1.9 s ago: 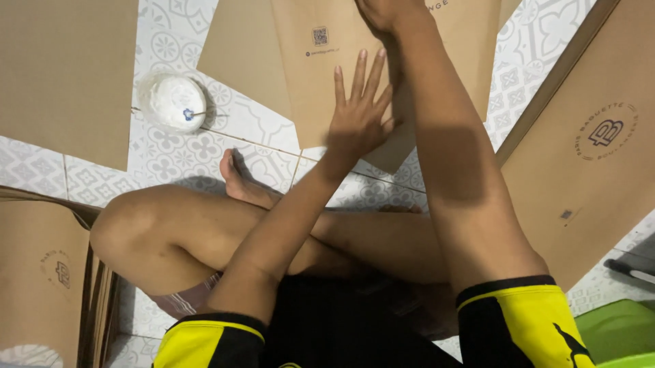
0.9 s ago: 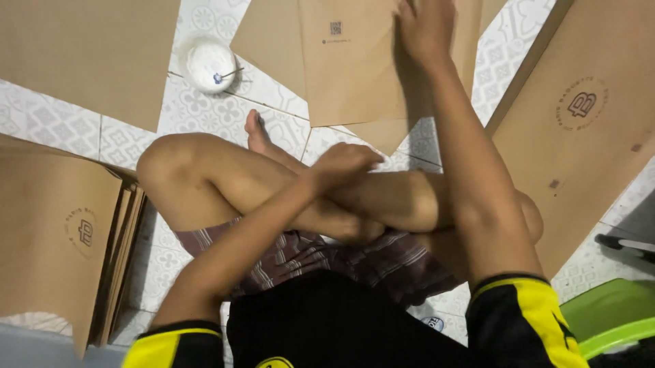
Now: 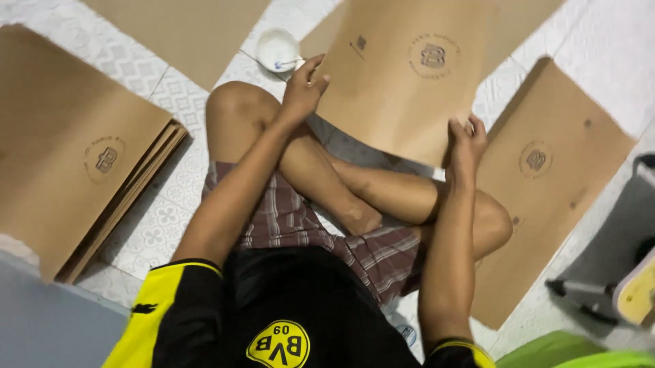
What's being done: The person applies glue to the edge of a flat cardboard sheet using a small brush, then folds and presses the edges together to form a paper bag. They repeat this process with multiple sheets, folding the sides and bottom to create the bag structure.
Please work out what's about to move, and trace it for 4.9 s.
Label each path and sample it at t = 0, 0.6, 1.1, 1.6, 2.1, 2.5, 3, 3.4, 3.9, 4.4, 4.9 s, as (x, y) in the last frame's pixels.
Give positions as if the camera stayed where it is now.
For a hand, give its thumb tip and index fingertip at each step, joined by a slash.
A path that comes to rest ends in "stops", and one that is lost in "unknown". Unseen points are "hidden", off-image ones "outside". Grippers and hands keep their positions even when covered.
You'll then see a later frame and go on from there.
folded brown paper bag with logo: (404, 72) (150, 97) (77, 139) (18, 174) (9, 172) (77, 152) stops
brown paper sheet with logo: (517, 26) (517, 26) (517, 26) (517, 26) (517, 26) (517, 26) (517, 26) (406, 72) (415, 89) stops
stack of plain brown paper sheets: (517, 26) (517, 26) (517, 26) (517, 26) (517, 26) (517, 26) (517, 26) (411, 70) (418, 89) (421, 92) (420, 161)
left hand: (327, 77)/(326, 55) (49, 91)/(48, 117) unknown
right hand: (452, 119)/(466, 113) (236, 115)/(249, 109) (128, 166)/(147, 177) (146, 139)/(164, 131) (146, 149)/(154, 128) (259, 126)/(256, 117) (422, 125)/(431, 122) (396, 135)/(423, 131) (440, 136)/(456, 138) (437, 136)/(461, 138) (443, 134)/(463, 139)

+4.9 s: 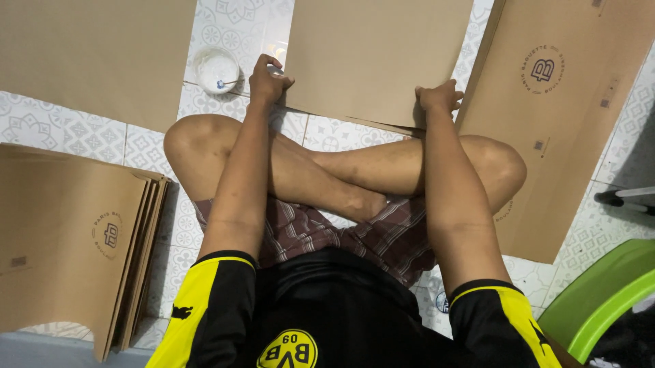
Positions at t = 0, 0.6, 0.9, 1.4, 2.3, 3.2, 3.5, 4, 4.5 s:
brown paper sheet with logo: (374, 56) (376, 50) (375, 48) (374, 40) (363, 155) (365, 128) (362, 129) stops
left hand: (291, 81)/(278, 70) (294, 80)/(287, 64) (290, 75)/(285, 63) (286, 72)/(288, 63) (240, 252)/(249, 246) (287, 70)/(272, 54) (282, 66)/(280, 48) (282, 48)/(281, 30) (281, 65)/(275, 38)
right hand: (419, 89)/(444, 85) (446, 64)/(455, 74) (444, 65)/(453, 69) (447, 76)/(451, 68) (469, 248)/(464, 240) (444, 75)/(463, 66) (444, 73)/(450, 65) (435, 68)/(448, 52) (436, 96)/(446, 67)

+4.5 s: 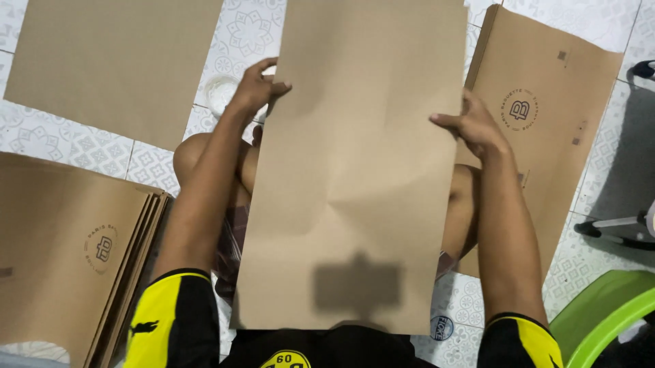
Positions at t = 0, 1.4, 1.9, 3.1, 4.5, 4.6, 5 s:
brown paper sheet with logo: (358, 148) (360, 198) (361, 206) (349, 207) (375, 211) (379, 209) (382, 216)
left hand: (290, 85)/(286, 63) (276, 109)/(282, 106) (285, 114)/(278, 96) (342, 130)/(340, 118) (451, 130)/(450, 124) (457, 129)/(457, 121) (491, 134)/(487, 124)
right hand: (429, 118)/(438, 94) (463, 129)/(456, 123) (484, 148)/(469, 145) (395, 156)/(404, 117) (462, 141)/(484, 125) (467, 140)/(493, 121) (473, 139)/(510, 120)

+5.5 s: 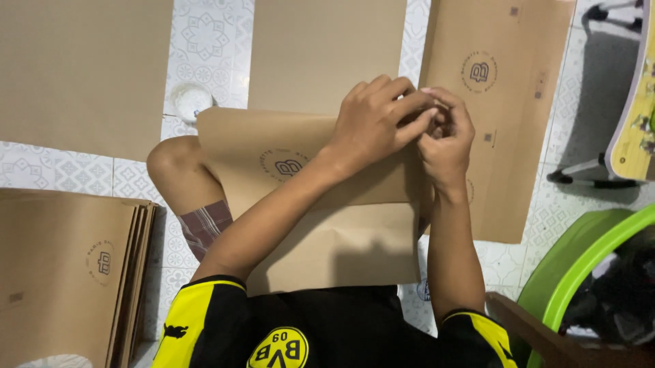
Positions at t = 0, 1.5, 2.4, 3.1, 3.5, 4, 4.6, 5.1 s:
brown paper sheet with logo: (338, 199) (295, 199) (288, 196) (285, 195) (297, 193) (321, 190) (332, 189) (345, 188)
left hand: (429, 113)/(426, 101) (222, 130)/(212, 117) (208, 113)/(214, 110) (209, 114)/(212, 113) (191, 116)/(191, 120) (307, 135)/(294, 101) (345, 117)/(345, 113) (372, 111)/(374, 108)
right hand: (413, 114)/(431, 92) (303, 124)/(299, 107) (250, 119)/(248, 109) (218, 122)/(221, 109) (276, 132)/(279, 105) (367, 121)/(373, 120) (399, 120)/(407, 111) (423, 121)/(441, 112)

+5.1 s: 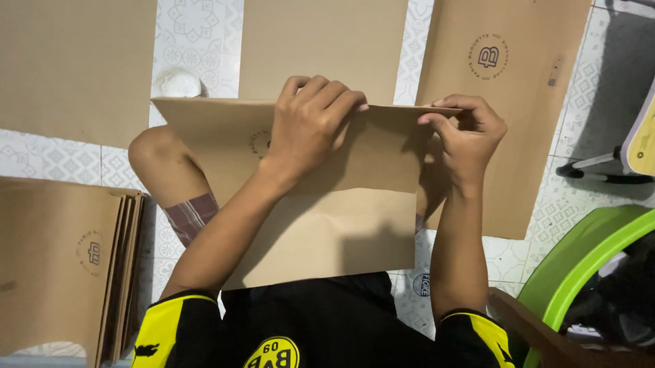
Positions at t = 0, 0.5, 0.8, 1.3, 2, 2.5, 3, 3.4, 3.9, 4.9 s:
brown paper sheet with logo: (333, 186) (335, 186) (322, 187) (304, 186) (282, 182) (276, 181) (271, 182) (272, 184) (276, 183) (287, 168)
left hand: (361, 103)/(363, 99) (381, 107)/(382, 104) (349, 107)/(348, 105) (278, 104)/(269, 106) (183, 115)/(178, 109) (184, 110)/(181, 104) (170, 111)/(174, 106) (167, 107)/(171, 107) (170, 105)/(168, 112) (163, 72)/(158, 78)
right hand: (419, 113)/(440, 103) (418, 112)/(438, 108) (417, 105)/(435, 103) (424, 95)/(435, 101) (351, 107)/(363, 87) (284, 106)/(283, 95) (254, 107)/(251, 100) (233, 106)/(230, 101) (210, 108)/(211, 104) (319, 65)/(310, 57)

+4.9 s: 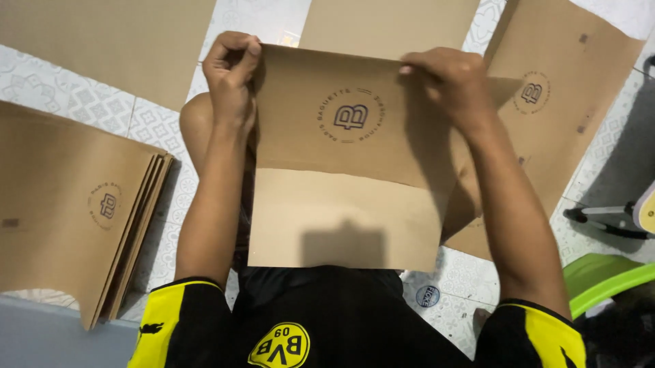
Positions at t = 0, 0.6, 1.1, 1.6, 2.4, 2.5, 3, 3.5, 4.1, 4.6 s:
brown paper sheet with logo: (348, 164) (369, 136) (363, 127) (359, 130) (360, 77) (354, 79) (355, 97) (349, 92) (362, 99) (370, 97)
left hand: (258, 42)/(249, 47) outside (285, 45)/(295, 13) (254, 154)/(275, 146) (262, 66)/(250, 48) (265, 66)/(252, 46) (282, 105)/(270, 57) (282, 106)/(278, 92) (326, 119)/(329, 94) (368, 120)/(364, 116)
right hand: (406, 70)/(402, 61) (496, 61)/(498, 59) (501, 86)/(483, 65) (439, 196)/(430, 186) (406, 123)/(442, 84) (357, 138)/(378, 81) (327, 121)/(317, 81) (328, 118)/(319, 94) (377, 130)/(373, 115) (377, 126)/(377, 117)

